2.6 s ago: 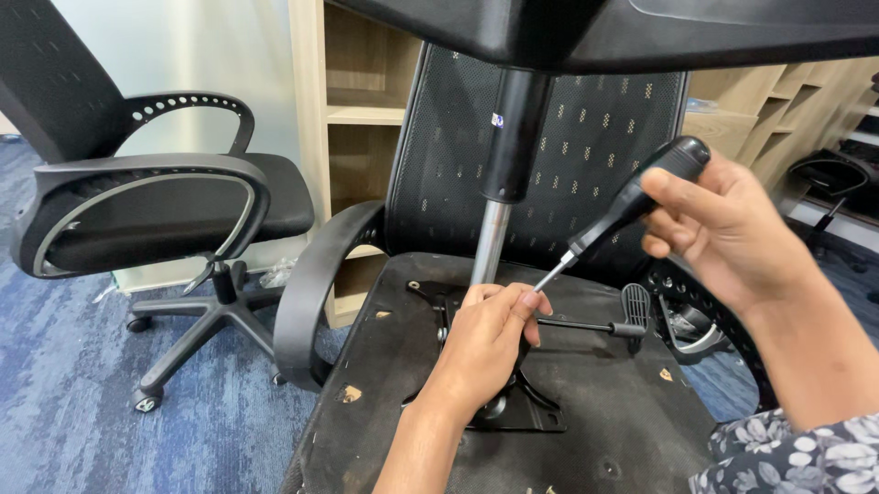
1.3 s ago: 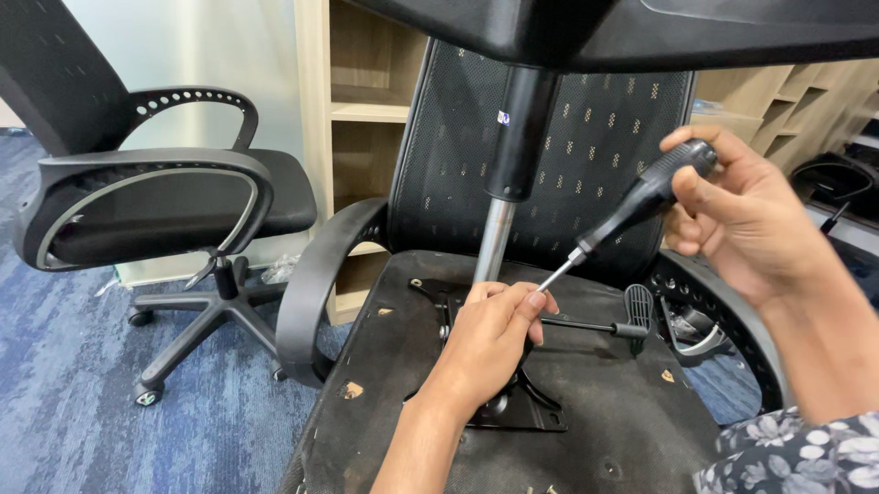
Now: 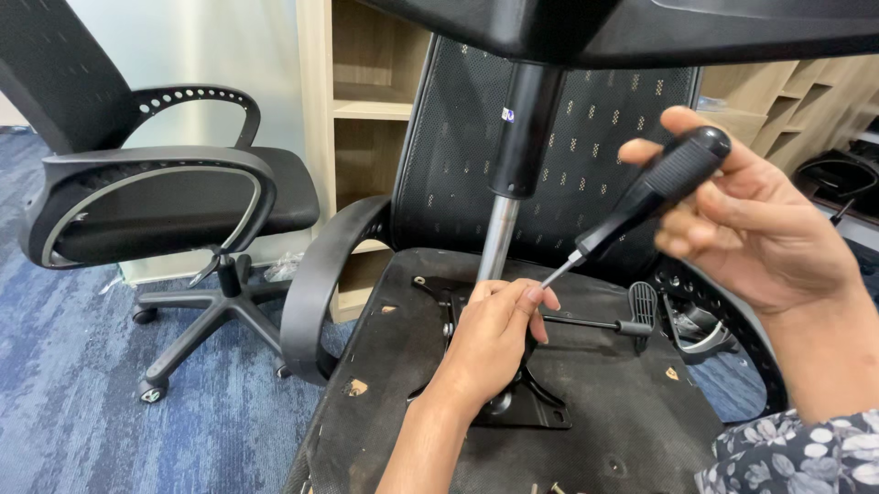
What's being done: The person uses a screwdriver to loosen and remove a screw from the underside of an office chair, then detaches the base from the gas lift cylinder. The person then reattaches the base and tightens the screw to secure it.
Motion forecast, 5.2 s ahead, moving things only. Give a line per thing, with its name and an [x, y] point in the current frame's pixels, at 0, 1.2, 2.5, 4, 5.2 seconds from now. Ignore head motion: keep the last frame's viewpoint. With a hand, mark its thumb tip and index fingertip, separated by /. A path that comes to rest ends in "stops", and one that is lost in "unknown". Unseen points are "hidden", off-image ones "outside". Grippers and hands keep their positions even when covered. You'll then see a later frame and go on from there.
black-handled screwdriver: [641, 202] [643, 213] [644, 211] [655, 222] [652, 212]
right hand: [715, 194]/[680, 130] [677, 182]/[673, 166] [718, 198]/[702, 147] [674, 196]/[670, 180] [747, 232]/[701, 157]

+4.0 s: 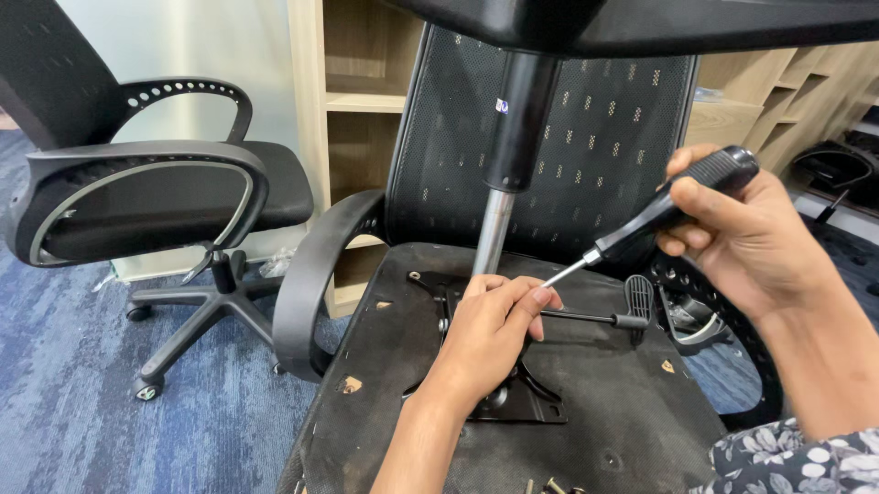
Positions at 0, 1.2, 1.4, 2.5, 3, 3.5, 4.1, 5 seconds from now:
black-handled screwdriver: [655, 214] [651, 204] [655, 209] [653, 205] [642, 198] [635, 195] [646, 219] [628, 193]
right hand: [675, 186]/[670, 171] [750, 223]/[702, 145] [717, 196]/[701, 158] [732, 207]/[700, 145] [752, 210]/[697, 145] [716, 198]/[683, 131] [673, 188]/[679, 174] [665, 181]/[640, 131]

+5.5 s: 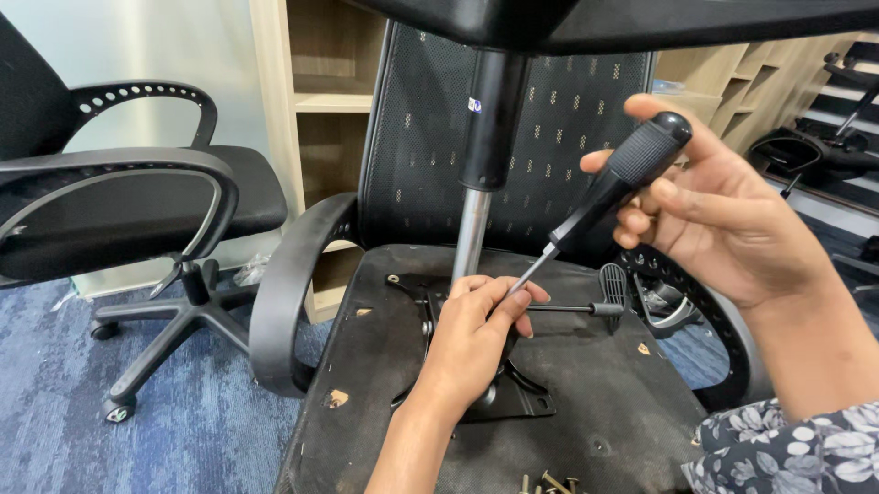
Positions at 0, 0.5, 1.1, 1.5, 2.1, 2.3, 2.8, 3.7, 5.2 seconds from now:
black-handled screwdriver: [604, 195] [617, 204] [625, 200] [618, 197] [614, 192] [619, 203] [605, 189] [561, 176] [560, 169]
left hand: [528, 289]/[544, 297] [524, 289]/[543, 296] [524, 279]/[543, 289] [525, 281]/[541, 288] [520, 276]/[537, 291] [534, 277]/[531, 274] [535, 287]/[547, 287] [532, 321]/[508, 274] [515, 287]/[526, 265]
right hand: [667, 189]/[636, 114] [650, 192]/[621, 139] [691, 201]/[671, 139] [681, 205]/[670, 135] [652, 183]/[652, 123] [640, 168]/[661, 144] [645, 159]/[643, 114] [602, 163]/[581, 140] [557, 191]/[544, 166]

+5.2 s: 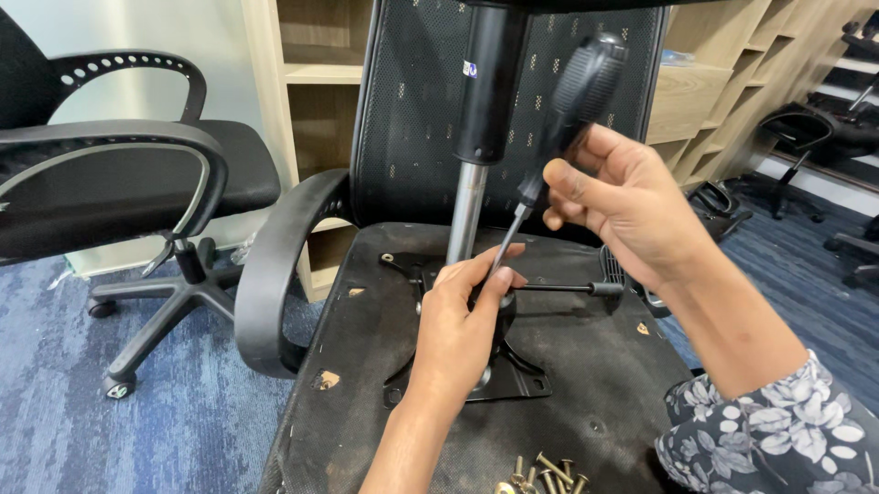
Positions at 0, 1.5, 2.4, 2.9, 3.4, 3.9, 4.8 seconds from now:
black-handled screwdriver: [552, 145] [537, 139] [563, 157] [570, 152] [580, 159] [574, 153] [552, 158]
right hand: [549, 169]/[536, 143] [540, 178]/[513, 152] [529, 215]/[527, 180] [552, 202]/[533, 170] [559, 210]/[540, 177] [574, 201]/[548, 163] [532, 212]/[529, 179]

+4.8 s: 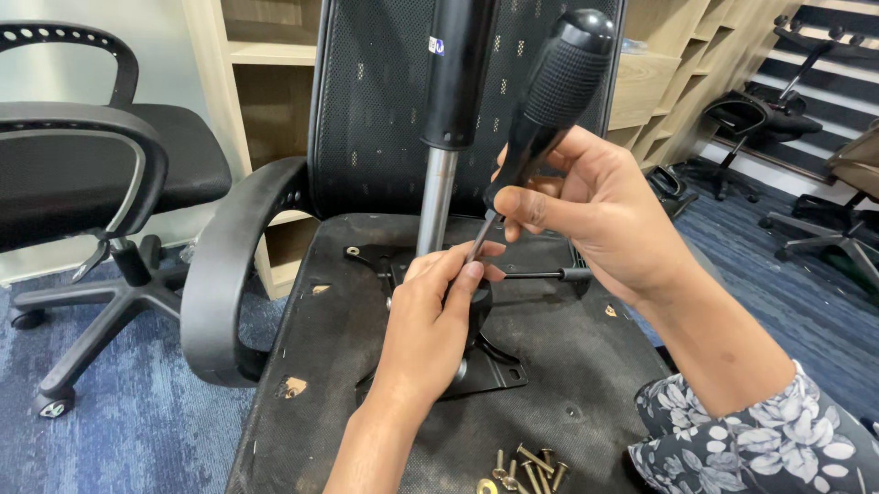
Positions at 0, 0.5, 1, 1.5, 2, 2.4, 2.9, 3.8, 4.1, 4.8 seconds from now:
black-handled screwdriver: [529, 143] [537, 146] [549, 132] [535, 133] [533, 122] [563, 144] [525, 139] [532, 139] [530, 132] [520, 133]
left hand: [476, 262]/[494, 246] [475, 264]/[492, 250] [474, 259]/[494, 243] [471, 260]/[493, 247] [483, 264]/[499, 245] [489, 262]/[501, 237] [492, 272]/[493, 240] [488, 270]/[479, 240] [485, 271]/[476, 249] [486, 272]/[479, 261]
right hand: [508, 202]/[504, 166] [524, 199]/[504, 157] [540, 192]/[521, 145] [528, 183]/[509, 140] [513, 184]/[497, 128] [510, 185]/[511, 158] [508, 192]/[504, 169] [497, 189]/[497, 149] [526, 175]/[501, 127] [509, 187]/[492, 141]

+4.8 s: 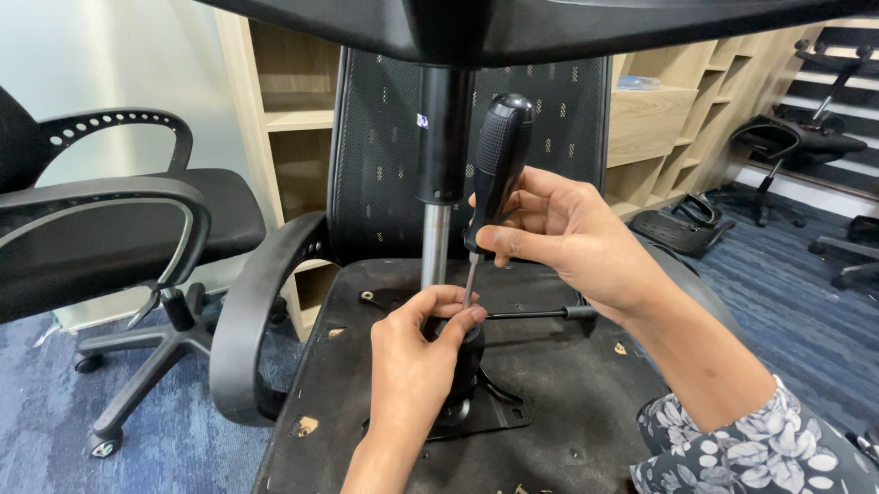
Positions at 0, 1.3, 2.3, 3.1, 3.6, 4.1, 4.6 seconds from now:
black-handled screwdriver: [490, 196] [512, 211] [500, 199] [497, 194] [504, 195] [492, 191] [501, 191]
left hand: [476, 314]/[471, 303] [470, 312]/[476, 299] [477, 311]/[486, 296] [469, 307]/[483, 288] [474, 314]/[468, 286] [475, 316]/[478, 289] [478, 314]/[483, 295]
right hand: [483, 241]/[469, 203] [490, 258]/[465, 216] [486, 240]/[471, 217] [491, 242]/[472, 211] [489, 236]/[475, 213] [484, 238]/[464, 215] [482, 243]/[467, 227]

